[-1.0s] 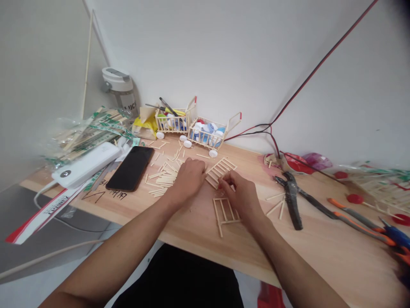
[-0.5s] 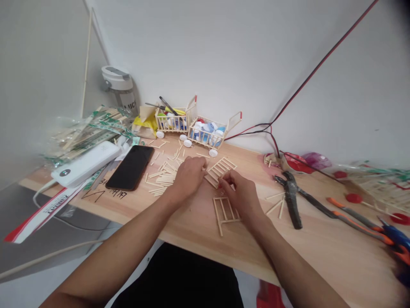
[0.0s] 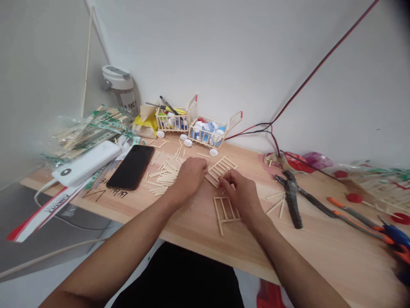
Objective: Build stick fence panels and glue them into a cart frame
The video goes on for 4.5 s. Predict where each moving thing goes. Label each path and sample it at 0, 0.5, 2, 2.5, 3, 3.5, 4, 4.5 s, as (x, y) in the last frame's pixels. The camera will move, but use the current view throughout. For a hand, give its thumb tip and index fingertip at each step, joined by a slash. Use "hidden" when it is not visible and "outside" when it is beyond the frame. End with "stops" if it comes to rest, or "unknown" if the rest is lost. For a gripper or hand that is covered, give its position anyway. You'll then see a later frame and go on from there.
left hand: (206, 170)/(204, 175) (206, 172)/(205, 173) (203, 170)/(203, 172) (211, 183)/(212, 189) stops

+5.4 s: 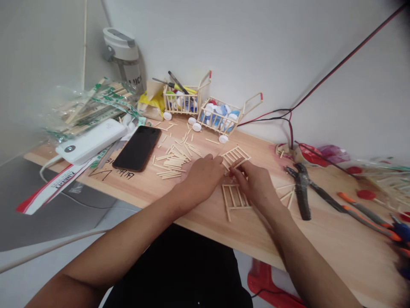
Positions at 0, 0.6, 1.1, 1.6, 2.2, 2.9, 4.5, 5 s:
small wooden stick fence panel: (235, 159) (234, 160) (236, 161) (236, 162) (236, 164) (238, 163) (244, 162) (244, 162)
blue hot glue gun: (403, 232) (403, 232) (403, 232) (403, 232) (403, 232) (403, 232) outside outside
short wooden stick: (227, 163) (226, 164) hidden hidden (226, 165) (237, 163) (231, 164) (231, 163)
left hand: (221, 171)/(219, 175) (221, 171)/(220, 175) (222, 174)/(222, 176) (223, 175)/(222, 177) (220, 167)/(226, 168) (230, 171)/(235, 169) (229, 168)/(227, 172) (228, 168)/(226, 172)
right hand: (234, 170)/(231, 171) (233, 168)/(231, 170) (234, 169)/(231, 171) (233, 169)/(230, 172) (232, 168)/(232, 173) (234, 167)/(235, 172) outside unknown

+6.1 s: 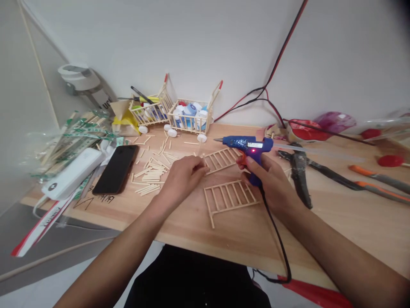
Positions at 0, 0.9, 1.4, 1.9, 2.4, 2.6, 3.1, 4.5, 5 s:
blue hot glue gun: (250, 151) (264, 145) (259, 147) (259, 149) (260, 148) (260, 149) (256, 151) hidden hidden
short wooden stick: (205, 163) (196, 162) (194, 160) (197, 158) (196, 157) (198, 154) stops
left hand: (206, 169)/(203, 174) (191, 171)/(196, 167) (187, 169)/(196, 164) (188, 168)/(193, 161) (189, 155)/(192, 155) (194, 153)/(198, 149) (197, 150)/(198, 155) (200, 150)/(200, 156) (198, 152)/(196, 157)
right hand: (245, 158)/(242, 159) (255, 153)/(247, 152) (250, 151)/(244, 149) (251, 155)/(246, 152) (252, 154)/(246, 153) (252, 154)/(246, 156) (248, 157)/(242, 158) unknown

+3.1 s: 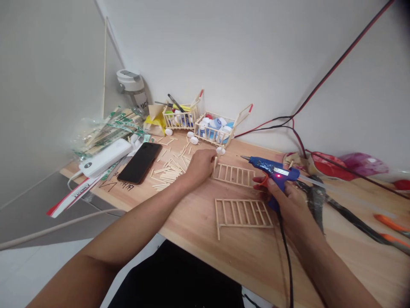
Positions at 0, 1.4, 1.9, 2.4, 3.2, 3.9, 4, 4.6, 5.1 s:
blue hot glue gun: (274, 175) hidden hidden hidden outside stops

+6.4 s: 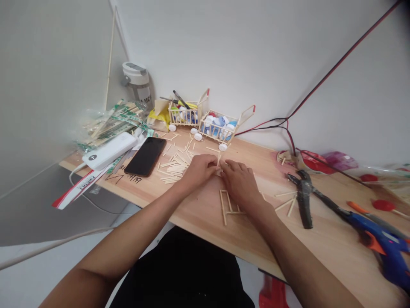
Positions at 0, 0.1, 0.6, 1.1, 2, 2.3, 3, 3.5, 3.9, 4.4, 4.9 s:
short wooden stick: (218, 162) (219, 161) (218, 161) (218, 161) (219, 162) (220, 161) (221, 161) (225, 162) stops
left hand: (218, 168)/(216, 172) (218, 168)/(215, 172) (217, 168)/(215, 173) (215, 168)/(215, 172) (215, 168)/(214, 173) (216, 167)/(216, 173) (206, 167)/(217, 163) (207, 161)/(215, 159) (209, 160)/(212, 161) (212, 161)/(216, 167) (214, 162)/(217, 168)

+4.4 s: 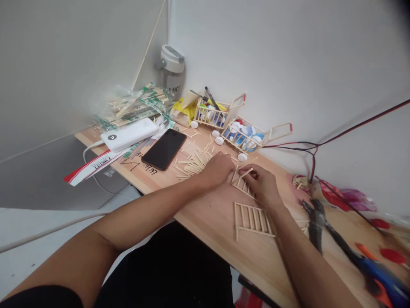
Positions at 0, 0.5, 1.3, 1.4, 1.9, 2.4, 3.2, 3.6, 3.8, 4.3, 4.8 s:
blue hot glue gun: (386, 285) (386, 285) (386, 285) (386, 285) (386, 285) (386, 285) (386, 285) (386, 285) (386, 285) (408, 298) outside
short wooden stick: (246, 172) (246, 173) (246, 172) (245, 172) (251, 186) (238, 186) (239, 182) (239, 177) stops
left hand: (231, 168)/(233, 175) (233, 170)/(233, 176) (230, 171)/(234, 176) (228, 170)/(236, 171) (242, 185)/(241, 179) (241, 183)/(240, 180) (236, 179)/(233, 183) stops
right hand: (242, 172)/(240, 171) (242, 172)/(240, 172) (241, 172)/(240, 174) (243, 173)/(239, 172) (258, 191)/(251, 187) (244, 195)/(236, 186) (242, 196)/(234, 189) (287, 197)/(279, 184) unknown

